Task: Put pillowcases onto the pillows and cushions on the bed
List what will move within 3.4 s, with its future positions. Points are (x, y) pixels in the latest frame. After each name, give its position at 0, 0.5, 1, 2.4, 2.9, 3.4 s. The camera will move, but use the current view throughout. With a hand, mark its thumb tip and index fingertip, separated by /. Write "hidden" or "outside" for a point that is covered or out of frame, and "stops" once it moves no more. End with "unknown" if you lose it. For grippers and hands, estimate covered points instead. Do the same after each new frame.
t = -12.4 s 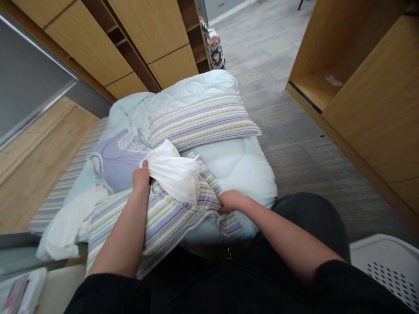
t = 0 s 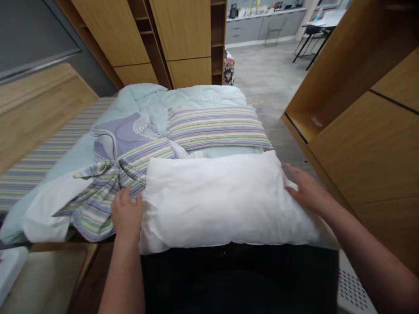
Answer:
striped pillowcase: (113, 185) (113, 185) (113, 185) (113, 185) (113, 185) (140, 189)
white pillow: (219, 201) (222, 198) (223, 198) (225, 206) (132, 134) (91, 146)
left hand: (141, 191)/(134, 186) (193, 171)/(189, 162) (161, 174)/(159, 168) (173, 208)/(161, 203) unknown
right hand: (288, 177)/(289, 163) (245, 169)/(248, 159) (259, 170)/(261, 160) (271, 186)/(276, 184) (235, 89)/(231, 83) (232, 198)/(232, 187)

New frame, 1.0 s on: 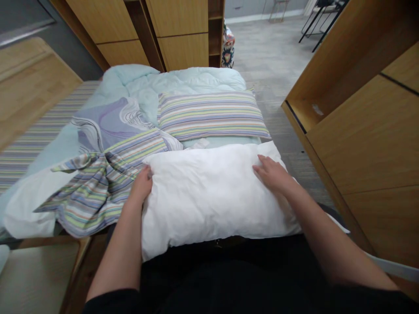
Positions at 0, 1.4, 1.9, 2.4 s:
striped pillowcase: (108, 180) (108, 180) (108, 180) (126, 185)
white pillow: (216, 194) (218, 202) (108, 124) (60, 138)
left hand: (151, 168)/(148, 161) (165, 202)/(153, 197) unknown
right hand: (255, 163)/(258, 152) (267, 179)/(273, 176) (229, 65)/(225, 58) (227, 191)/(227, 180)

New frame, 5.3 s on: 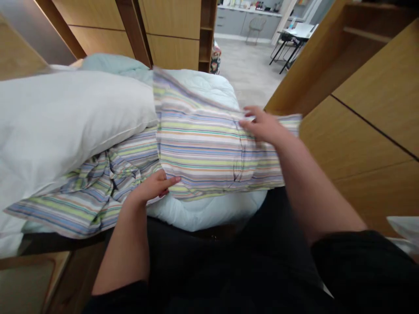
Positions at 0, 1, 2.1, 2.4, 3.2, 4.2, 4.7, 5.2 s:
striped pillowcase: (219, 150) (219, 155) (225, 156) (226, 159) (217, 157) (208, 196) (208, 159) (213, 200)
white pillow: hidden hidden (191, 164) (193, 171) hidden (205, 158) (227, 167) (257, 152)
left hand: (179, 178)/(173, 189) (204, 170)/(201, 171) (175, 161)/(168, 150) (182, 168)/(182, 170) (176, 168)/(176, 158) (192, 167)/(192, 170) (192, 177)/(191, 174) (203, 175)/(202, 169)

